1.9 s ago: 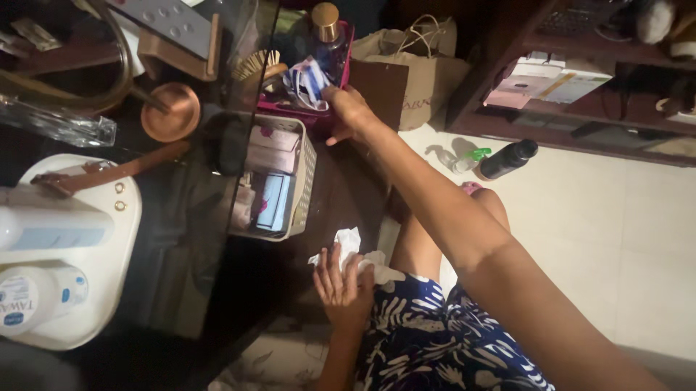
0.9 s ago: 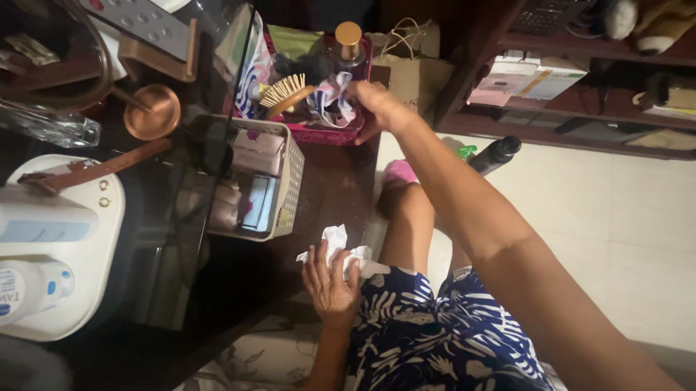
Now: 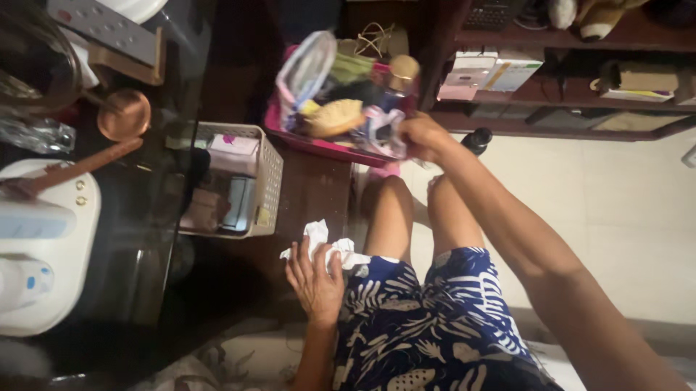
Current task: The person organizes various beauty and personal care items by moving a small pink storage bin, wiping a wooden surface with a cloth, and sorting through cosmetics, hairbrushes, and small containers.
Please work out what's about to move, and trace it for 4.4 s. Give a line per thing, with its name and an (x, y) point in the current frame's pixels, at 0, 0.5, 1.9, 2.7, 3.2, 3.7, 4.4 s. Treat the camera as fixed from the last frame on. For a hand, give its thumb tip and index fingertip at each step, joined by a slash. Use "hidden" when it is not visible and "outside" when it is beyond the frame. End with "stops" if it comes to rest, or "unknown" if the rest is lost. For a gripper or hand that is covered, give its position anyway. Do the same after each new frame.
pink plastic basket: (343, 109) (460, 174) (435, 218) (446, 210) (456, 187) (465, 184) (465, 180)
crumpled white wipe: (323, 244) (323, 193) (205, 76) (223, 68) (321, 48) (318, 53) (337, 89)
left hand: (337, 255)/(327, 245) (336, 205)/(328, 191) (199, 75)/(177, 90) (242, 47)/(221, 37) (340, 41)/(330, 30) (313, 54)/(313, 43) (330, 83)/(320, 61)
right hand: (394, 129)/(392, 123) (516, 210)/(504, 201) (503, 218)/(490, 210) (506, 216)/(493, 210) (524, 203)/(506, 194) (531, 202)/(514, 194) (531, 199)/(516, 193)

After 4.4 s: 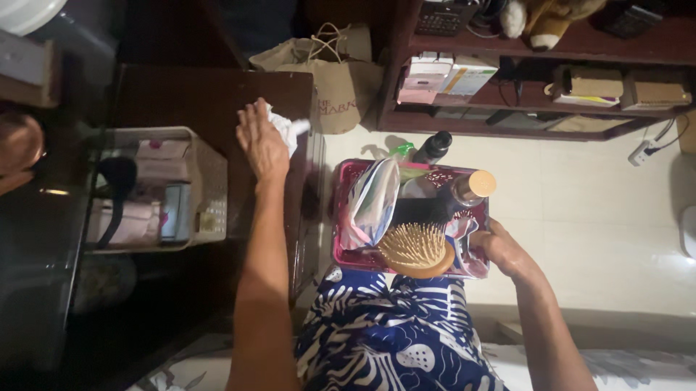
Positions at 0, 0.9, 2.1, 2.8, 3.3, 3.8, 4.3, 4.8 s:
pink plastic basket: (411, 219) (414, 215) (410, 220) (407, 213) (407, 211) (408, 205) stops
crumpled white wipe: (281, 128) (268, 133) (278, 120) (275, 161) (275, 166) (272, 172) (272, 172) (199, 145)
beige perforated basket: (155, 189) (155, 189) (155, 189) (155, 189) (155, 189) (155, 189) (188, 205) (188, 202)
left hand: (272, 123)/(260, 101) (275, 127)/(248, 110) (290, 123)/(283, 95) (287, 158)/(272, 142) (277, 165)/(263, 149) (273, 174)/(259, 158) (270, 169)/(261, 166) (221, 176)/(203, 167)
right hand: (473, 241)/(460, 233) (474, 238)/(462, 230) (474, 239)/(460, 229) (470, 227)/(463, 225) (472, 224)/(466, 221) (472, 218)/(469, 213) (469, 217)/(465, 215) (476, 223)/(469, 226)

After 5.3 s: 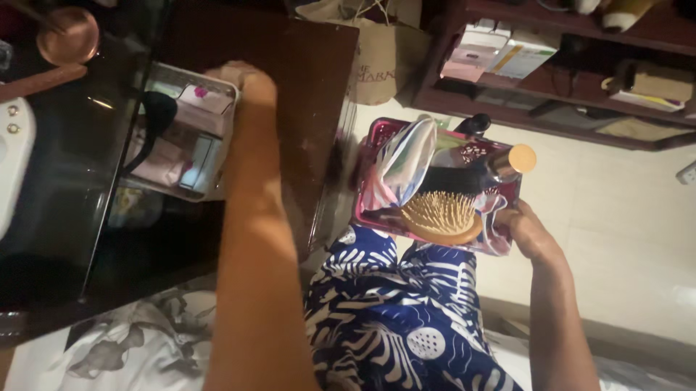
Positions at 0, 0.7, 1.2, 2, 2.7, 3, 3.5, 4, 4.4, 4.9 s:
pink plastic basket: (438, 186) (452, 187) (464, 188) (490, 180) stops
crumpled white wipe: (226, 70) (303, 175) (387, 182) stops
beige perforated basket: (181, 131) (223, 124) stops
wooden oval hairbrush: (442, 217) (442, 217) (442, 217) (448, 204) (488, 229) (506, 238) (493, 235) (500, 234) (511, 240) (508, 241)
black hairbrush: (452, 180) (452, 180) (452, 180) (452, 180) (452, 180) (478, 170) (437, 163) (462, 154) (490, 147) (558, 194)
blue-striped cloth face mask: (492, 219) (492, 219) (492, 219) (492, 219) (511, 191) (514, 194) (491, 190) (494, 189) (493, 193) (506, 229)
clear bag of folded masks: (401, 163) (401, 163) (401, 163) (401, 163) (401, 163) (401, 163) (409, 110) (430, 106) (450, 119) (519, 136)
left hand: (253, 78)/(231, 65) (301, 167)/(291, 144) (354, 194)/(351, 176) (474, 236)/(492, 195) (527, 219)/(564, 202) (530, 200)/(559, 174) (495, 178)/(525, 137) (488, 173)/(524, 128) (487, 177)/(528, 151) (494, 176)/(539, 167)
right hand: (498, 218)/(489, 217) (503, 216)/(491, 204) (518, 202)/(514, 176) (589, 201)/(600, 174) (542, 240)/(535, 206) (539, 257)/(534, 222) (532, 268)/(522, 228) (534, 262)/(515, 223) (535, 268)/(509, 219) (532, 269)/(517, 219)

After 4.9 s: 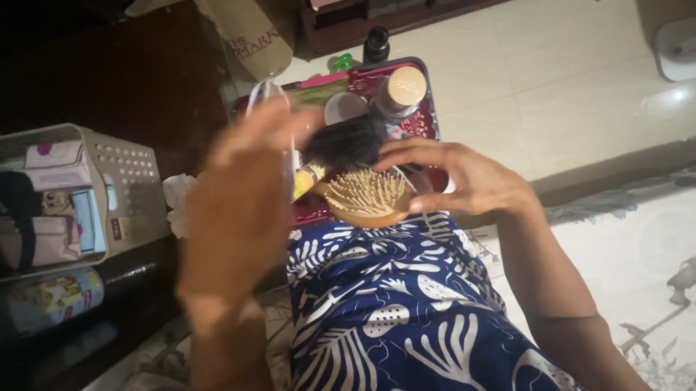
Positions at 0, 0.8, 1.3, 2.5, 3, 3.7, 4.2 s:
blue-striped cloth face mask: (411, 168) hidden hidden hidden hidden hidden (431, 185)
clear bag of folded masks: (269, 103) (246, 114) (237, 118) (237, 116) (265, 156) stops
small clear plastic packet: hidden hidden hidden hidden (312, 96) (339, 127) (383, 102)
left hand: (277, 153)/(307, 126) (303, 138)/(305, 122) (307, 134)/(308, 137) (303, 132)/(300, 132) (289, 84)/(294, 73) (316, 134)/(311, 119) (393, 162)/(377, 95)
right hand: (405, 213)/(379, 167) (391, 178)/(363, 167) (393, 172)/(360, 166) (393, 166)/(360, 163) (392, 163)/(359, 159) (378, 144)/(357, 130) (383, 132)/(383, 130)

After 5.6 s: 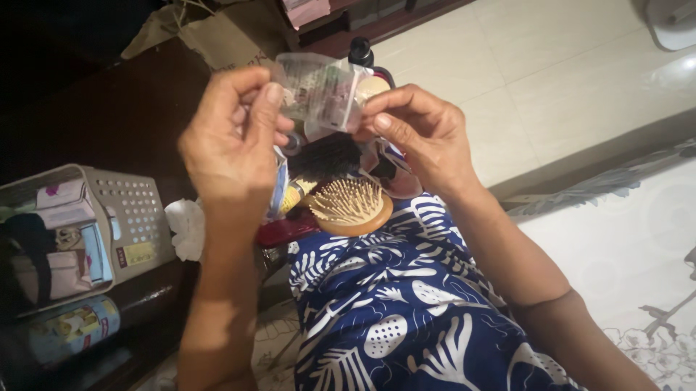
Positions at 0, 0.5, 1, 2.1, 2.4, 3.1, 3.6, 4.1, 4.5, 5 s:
wooden oval hairbrush: (350, 205) (350, 205) (350, 205) (350, 205) (350, 205) (347, 210) (288, 191) (281, 185) (263, 192) (258, 185)
blue-striped cloth face mask: (391, 168) (391, 168) hidden hidden hidden (382, 169) (373, 167) (369, 166) (382, 172) (362, 160)
small clear plastic packet: (320, 93) (354, 80) (343, 118) hidden hidden hidden hidden hidden hidden hidden
left hand: (275, 89)/(270, 73) (354, 113)/(337, 90) (322, 123)/(320, 117) (375, 153)/(378, 153) (359, 154)/(361, 152) (376, 259)/(375, 198) (306, 207)/(284, 172) (303, 196)/(282, 161) (302, 229)/(289, 187) (304, 228)/(284, 178)
right hand: (378, 120)/(369, 109) (366, 99)/(370, 84) (375, 177)/(356, 150) (399, 205)/(379, 198) (403, 210)/(373, 202) (404, 178)/(390, 144) (364, 233)/(338, 211) (406, 166)/(385, 169) (427, 183)/(405, 178) (412, 231)/(401, 214)

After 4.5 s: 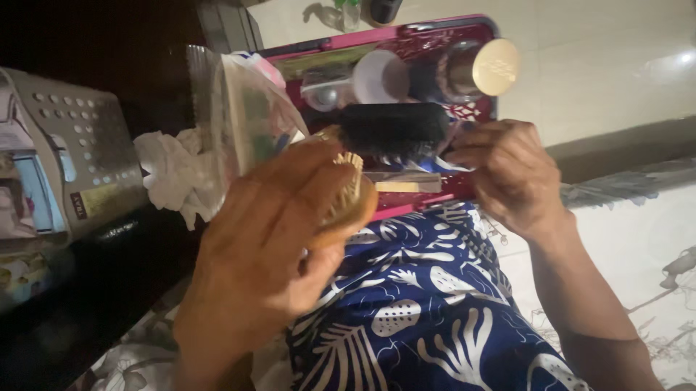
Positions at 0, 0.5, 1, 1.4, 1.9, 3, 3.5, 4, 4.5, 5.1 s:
wooden oval hairbrush: (339, 195) (340, 188) (342, 182) (334, 183) (336, 175) (265, 206) (284, 164) (308, 230) stops
blue-striped cloth face mask: (448, 150) (451, 139) (451, 139) (451, 139) hidden (398, 151) (383, 169) (384, 192) (375, 180) (383, 180)
container with frosted round cap: (381, 78) (381, 78) (381, 78) (381, 78) (381, 78) (381, 78) (381, 78) (334, 94) hidden hidden
left hand: (343, 225)/(347, 170) (348, 225)/(343, 156) (348, 215)/(344, 150) (350, 200)/(342, 153) (350, 233)/(341, 155) (394, 202)/(377, 158) (365, 218)/(368, 187) (306, 164)/(321, 115) (338, 92)/(330, 75) (347, 118)/(337, 91)
right hand: (482, 166)/(459, 156) (468, 231)/(457, 207) (444, 174)/(407, 196) (446, 142)/(385, 190) (421, 127)/(366, 198) (424, 147)/(434, 97) (394, 196)/(382, 144) (395, 205)/(369, 179) (389, 208)/(371, 183) (399, 198)/(380, 178)

